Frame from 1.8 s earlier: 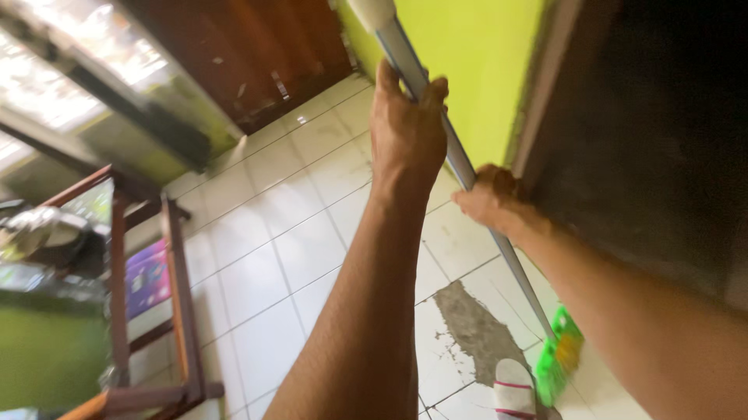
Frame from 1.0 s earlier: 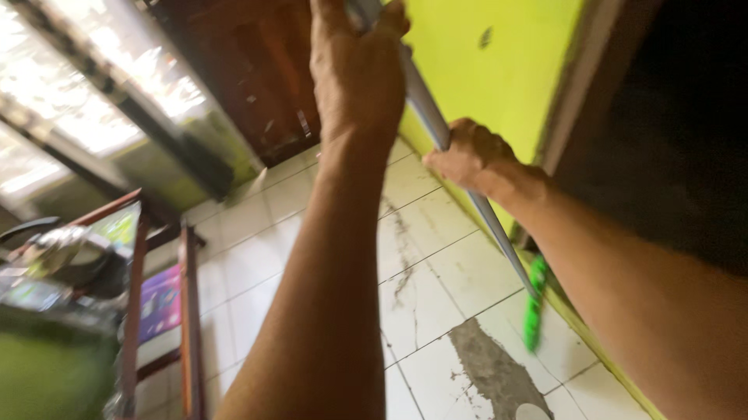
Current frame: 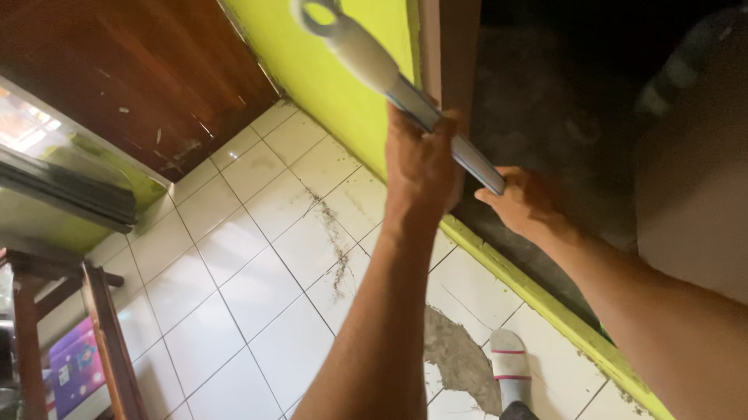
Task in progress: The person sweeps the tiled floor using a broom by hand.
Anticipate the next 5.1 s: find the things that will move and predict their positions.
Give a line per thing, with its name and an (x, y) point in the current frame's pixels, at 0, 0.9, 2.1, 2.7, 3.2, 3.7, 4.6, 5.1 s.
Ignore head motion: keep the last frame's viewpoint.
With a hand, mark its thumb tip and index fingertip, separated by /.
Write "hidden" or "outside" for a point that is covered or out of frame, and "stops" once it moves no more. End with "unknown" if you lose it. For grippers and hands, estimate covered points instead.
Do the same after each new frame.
broom with green head and pale blue handle: (482, 170) (520, 181) outside outside outside outside (596, 410) (613, 417)
left hand: (453, 119)/(423, 97) (554, 94)/(541, 64) outside outside outside outside (578, 408)/(585, 408) (585, 412)/(596, 408)
right hand: (479, 195)/(487, 191) (535, 158)/(530, 159) outside outside outside outside outside outside/(603, 412)

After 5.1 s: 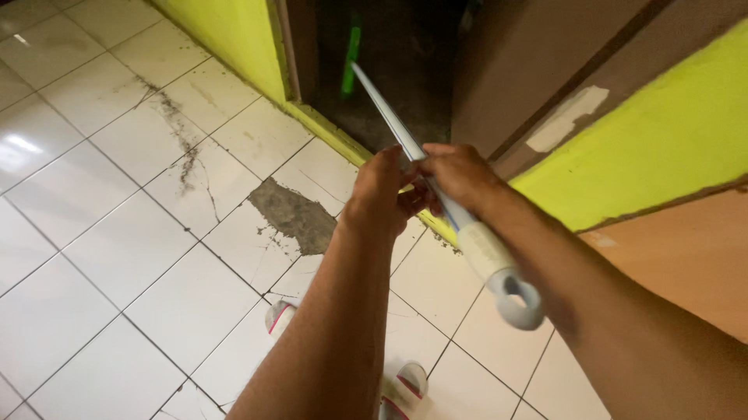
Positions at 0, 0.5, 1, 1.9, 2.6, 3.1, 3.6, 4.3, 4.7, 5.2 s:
broom with green head and pale blue handle: (415, 154) (434, 160) (435, 173) (396, 99) (395, 37) (371, 66) (267, 49) outside outside outside
left hand: (394, 148)/(407, 159) (410, 148)/(424, 158) (420, 156)/(429, 174) (379, 96)/(395, 114) (371, 42)/(376, 66) (350, 22)/(357, 41) (240, 4)/(255, 18) outside outside outside
right hand: (416, 168)/(412, 162) (437, 175)/(428, 182) (434, 191)/(434, 204) (392, 112)/(388, 115) (394, 43)/(395, 58) (369, 71)/(366, 75) (276, 24)/(271, 32) outside/(243, 6) outside outside

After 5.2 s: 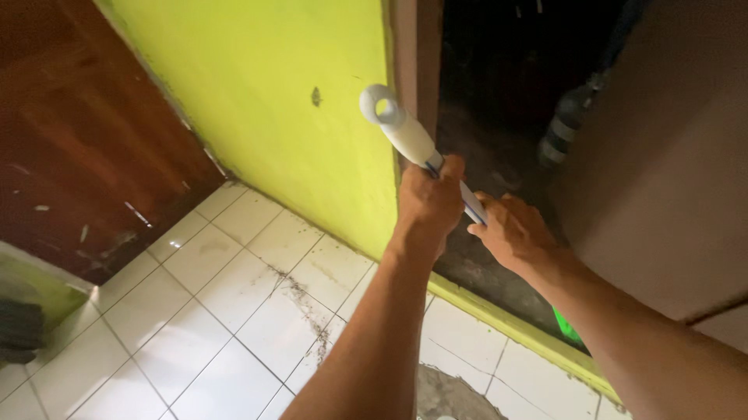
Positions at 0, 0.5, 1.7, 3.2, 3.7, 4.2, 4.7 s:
broom with green head and pale blue handle: (471, 204) (457, 137) (568, 246) (522, 363) (507, 319) (551, 318) (544, 247)
left hand: (455, 161)/(458, 173) (441, 62)/(428, 66) (578, 266)/(591, 226) (499, 356)/(508, 360) (526, 332)/(532, 349) (527, 283)/(531, 299) (553, 250)/(565, 268)
right hand: (472, 224)/(475, 201) (442, 156)/(452, 145) (537, 227)/(526, 235) (529, 371)/(530, 388) (532, 334)/(524, 342) (547, 311)/(539, 319) (559, 257)/(550, 264)

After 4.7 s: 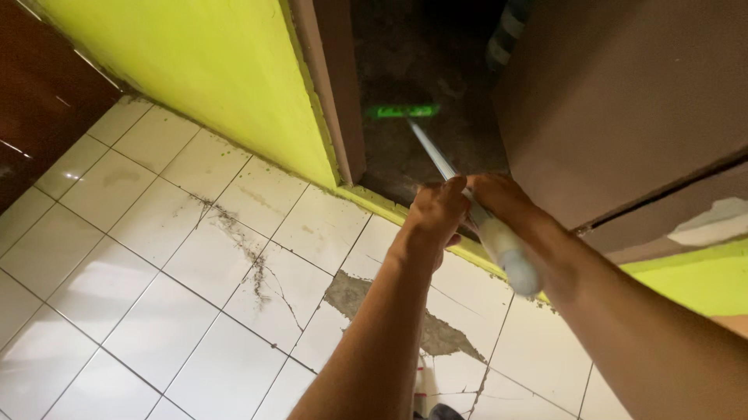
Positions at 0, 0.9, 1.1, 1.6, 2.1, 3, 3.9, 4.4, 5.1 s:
broom with green head and pale blue handle: (452, 178) (485, 152) (457, 154) (312, 279) outside (221, 338) (343, 295) (207, 271) (279, 300)
left hand: (457, 183)/(469, 203) (472, 171)/(484, 180) (438, 171)/(466, 176) (268, 276)/(306, 265) outside outside (264, 283)/(276, 297) outside/(39, 255) (173, 274)/(189, 289)
right hand: (470, 188)/(461, 196) (495, 164)/(482, 170) (465, 183)/(452, 188) (340, 246)/(326, 245) (239, 349)/(224, 343) (330, 309)/(320, 308) (400, 288)/(394, 292) (284, 255)/(274, 253) (331, 325)/(368, 291)

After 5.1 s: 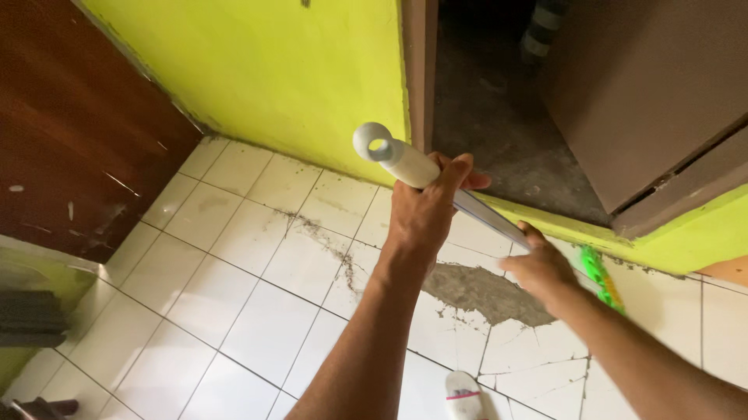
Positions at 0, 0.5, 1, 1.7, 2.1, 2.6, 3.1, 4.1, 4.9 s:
broom with green head and pale blue handle: (489, 217) (394, 205) (276, 220) (201, 190) (228, 199) (57, 146) (130, 153) outside outside
left hand: (466, 161)/(466, 180) (334, 154)/(350, 174) (158, 187)/(186, 193) (58, 134)/(91, 151) (143, 151)/(148, 164) outside (17, 108)/(42, 118) outside outside
right hand: (512, 255)/(536, 225) (408, 220)/(433, 227) (292, 214)/(321, 214) (247, 208)/(272, 200) (264, 213)/(286, 217) (123, 168)/(163, 177) (183, 167)/(199, 163) outside (19, 141)/(54, 132)

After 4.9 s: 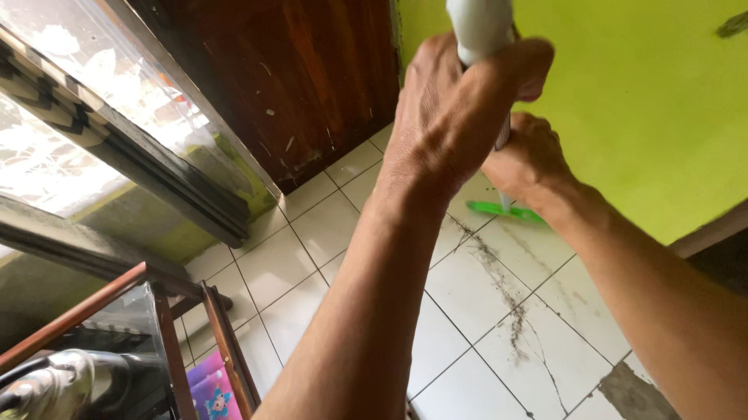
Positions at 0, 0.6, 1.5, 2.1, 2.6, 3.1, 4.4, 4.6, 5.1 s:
broom with green head and pale blue handle: (503, 134) (468, 194) (544, 142) (400, 170) (374, 125) (346, 113) (292, 83) (309, 83) (370, 14)
left hand: (531, 73)/(513, 94) (519, 200)/(495, 183) (514, 141)/(500, 151) (365, 179)/(381, 188) (352, 140)/(369, 149) (329, 143)/(343, 155) (288, 98)/(294, 117) (307, 100)/(315, 106) (360, 31)/(360, 78)
right hand: (459, 147)/(478, 143) (446, 160)/(429, 178) (576, 135)/(584, 122) (412, 149)/(410, 144) (390, 78)/(387, 73) (359, 53)/(359, 44) (293, 47)/(292, 38) (307, 50)/(304, 43) outside

